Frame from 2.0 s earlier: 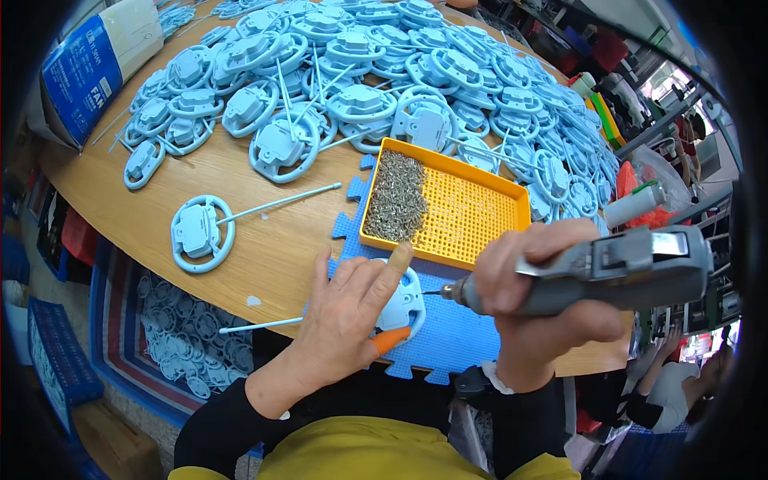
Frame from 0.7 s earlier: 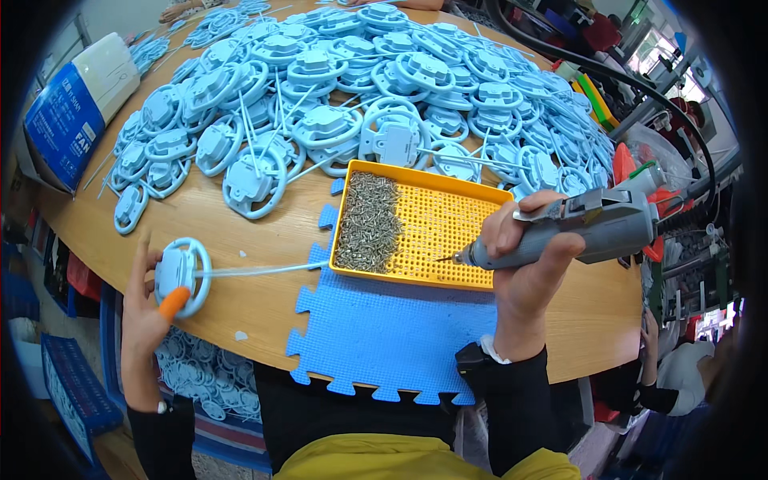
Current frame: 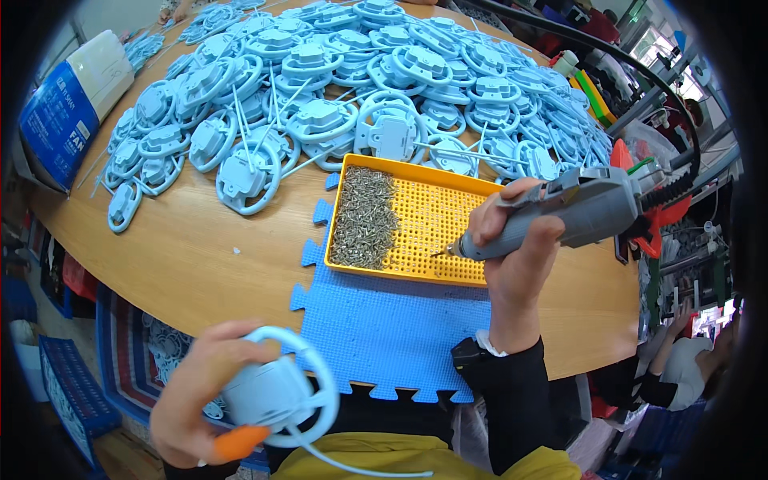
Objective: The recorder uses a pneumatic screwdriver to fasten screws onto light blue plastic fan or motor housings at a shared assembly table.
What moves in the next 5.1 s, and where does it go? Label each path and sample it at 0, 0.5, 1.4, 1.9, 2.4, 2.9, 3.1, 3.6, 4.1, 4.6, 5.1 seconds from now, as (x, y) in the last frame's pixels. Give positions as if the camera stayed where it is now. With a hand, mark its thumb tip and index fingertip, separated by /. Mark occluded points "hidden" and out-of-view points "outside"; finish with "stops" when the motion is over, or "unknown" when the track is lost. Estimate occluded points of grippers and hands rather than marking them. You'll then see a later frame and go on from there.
grey pneumatic screwdriver: (554, 216) (549, 313) (577, 313) (602, 315) (607, 322) (590, 336) (580, 344) (632, 297) (572, 215) (565, 216) (579, 309)
light blue housing with rod: (276, 388) (380, 345) (385, 337) (396, 337) (400, 338) (395, 338) (388, 338) (391, 340) (395, 329) (391, 331) (390, 326)
left hand: (282, 427)/(289, 353) (386, 357)/(375, 274) (396, 365)/(390, 292) (393, 361)/(407, 335) (393, 364)/(413, 339) (395, 371)/(393, 332) (401, 354)/(406, 332) (386, 309)/(383, 294) (421, 390)/(418, 334) (367, 382)/(400, 335) (413, 353)/(390, 277)
right hand: (563, 226)/(509, 192) (603, 387)/(489, 270) (635, 385)/(543, 266) (652, 398)/(579, 277) (649, 384)/(578, 288) (635, 394)/(532, 296) (645, 395)/(543, 309) (664, 339)/(594, 246) (586, 234)/(521, 187) (575, 228)/(518, 196) (625, 380)/(524, 266)

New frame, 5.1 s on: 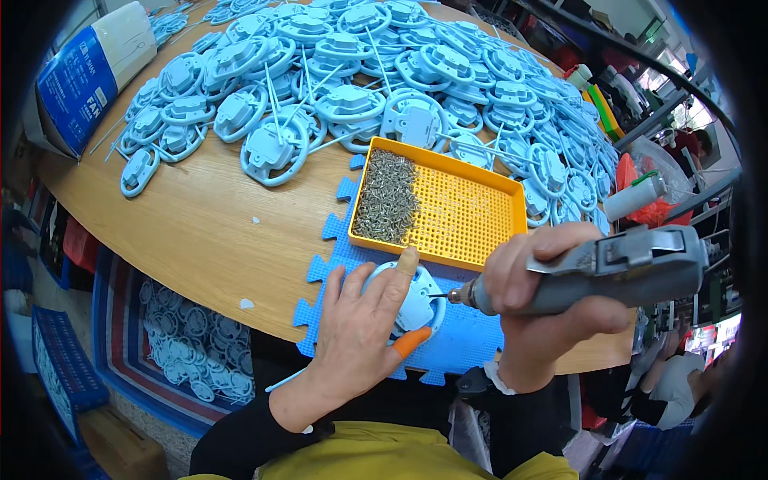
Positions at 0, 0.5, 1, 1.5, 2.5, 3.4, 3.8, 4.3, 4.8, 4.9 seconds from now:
grey pneumatic screwdriver: (590, 270) (555, 252) (590, 232) (579, 205) (617, 283) (539, 356) (500, 324) (609, 238) (567, 194) (570, 194)
light blue housing with rod: hidden hidden hidden (245, 202) (319, 321) (366, 319) (352, 313) hidden hidden hidden
light blue housing with rod: (240, 113) (240, 113) (240, 113) (225, 163) (180, 303) (180, 303) (180, 303) (183, 296) (315, 298) (320, 296)
light blue housing with rod: (274, 149) (274, 149) (274, 149) (307, 213) (298, 215) stops
left hand: (424, 332)/(409, 252) (427, 323)/(418, 254) (260, 243)/(248, 167) (282, 250)/(270, 190) (356, 350)/(317, 282) (389, 347)/(382, 292) (381, 343)/(379, 291) (214, 325)/(195, 269) (337, 312)/(308, 254) (335, 326)/(315, 259)
right hand: (635, 334)/(541, 234) (537, 306)/(482, 238) (622, 261)/(561, 209) (599, 230)/(531, 185) (676, 328)/(599, 226) (504, 411)/(468, 322) (513, 399)/(440, 296) (645, 267)/(576, 200) (579, 205)/(524, 177) (577, 204)/(524, 180)

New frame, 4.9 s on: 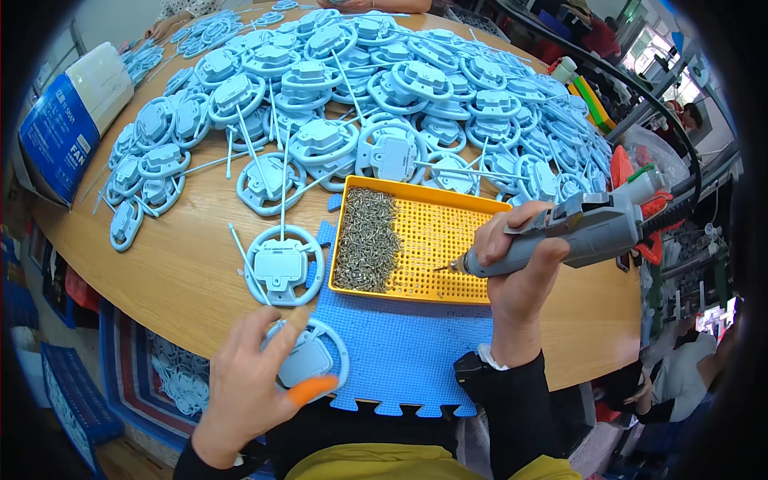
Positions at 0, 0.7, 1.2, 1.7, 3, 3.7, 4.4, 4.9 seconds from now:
grey pneumatic screwdriver: (562, 235) (586, 247) (530, 344) (513, 340) (564, 236) (574, 325) (540, 336) (585, 389)
light blue housing with rod: (306, 358) (350, 357) (359, 352) (356, 350) hidden hidden hidden hidden
light blue housing with rod: (284, 264) (284, 264) (284, 264) (284, 264) (349, 344) (374, 341) stops
left hand: (328, 376)/(301, 315) (379, 378)/(357, 309) (395, 366)/(367, 291) (393, 365)/(365, 291) (359, 377)/(354, 314) (394, 364)/(374, 290) (398, 368)/(384, 304) (395, 381)/(398, 371)
right hand: (569, 251)/(512, 218) (596, 268)/(534, 213) (542, 413)/(452, 306) (440, 411)/(415, 308) (558, 242)/(521, 213) (613, 381)/(513, 273) (582, 406)/(480, 295) (643, 434)/(554, 367)

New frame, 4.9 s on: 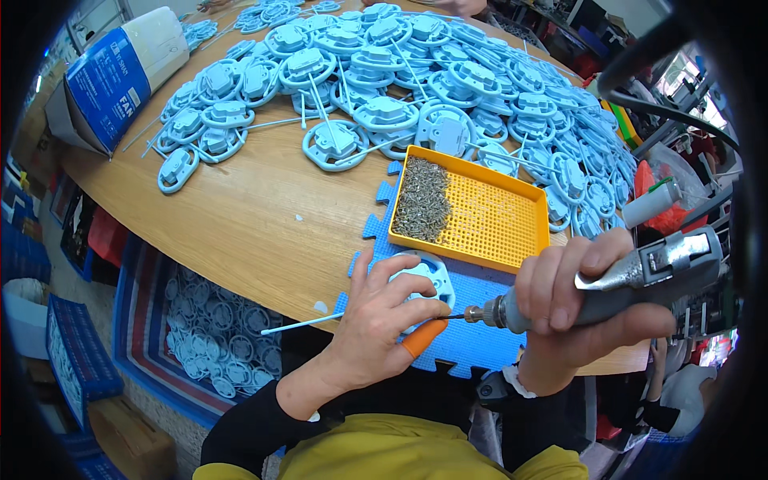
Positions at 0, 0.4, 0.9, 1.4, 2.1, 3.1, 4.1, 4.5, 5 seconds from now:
grey pneumatic screwdriver: (618, 283) (614, 289) (570, 241) (546, 218) (612, 261) (623, 317) (616, 340) (604, 333) (575, 281)
light blue housing with rod: (336, 144) (336, 144) (336, 144) (336, 144) (340, 142) (417, 287) (417, 291) (417, 287) (416, 297)
left hand: (437, 326)/(444, 312) (443, 325)/(449, 290) (440, 316)/(431, 237) (441, 315)/(444, 252) (319, 174)/(328, 130) (453, 333)/(463, 309) (435, 330)/(443, 319) (437, 331)/(448, 302) (427, 321)/(424, 250)
right hand: (672, 335)/(593, 261) (651, 365)/(565, 270) (598, 294)/(508, 223) (522, 252)/(475, 211) (641, 307)/(581, 230) (671, 356)/(630, 286) (646, 406)/(597, 321) (630, 401)/(570, 307) (607, 346)/(524, 251)

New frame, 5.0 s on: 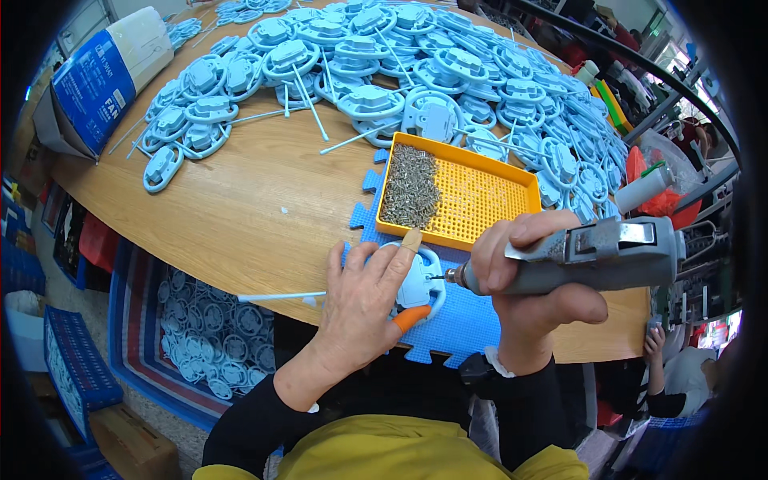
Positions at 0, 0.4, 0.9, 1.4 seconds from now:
grey pneumatic screwdriver: (576, 257) (565, 231) (612, 285) (607, 273)
light blue housing with rod: (408, 283) (398, 262) (285, 362) hidden
left hand: (421, 309)/(414, 234) (425, 302)/(412, 228) (344, 350)/(324, 292) (187, 153)/(165, 116)
right hand: (614, 324)/(520, 228) (562, 292)/(474, 233) (613, 312)/(568, 244) (589, 267)/(579, 238)

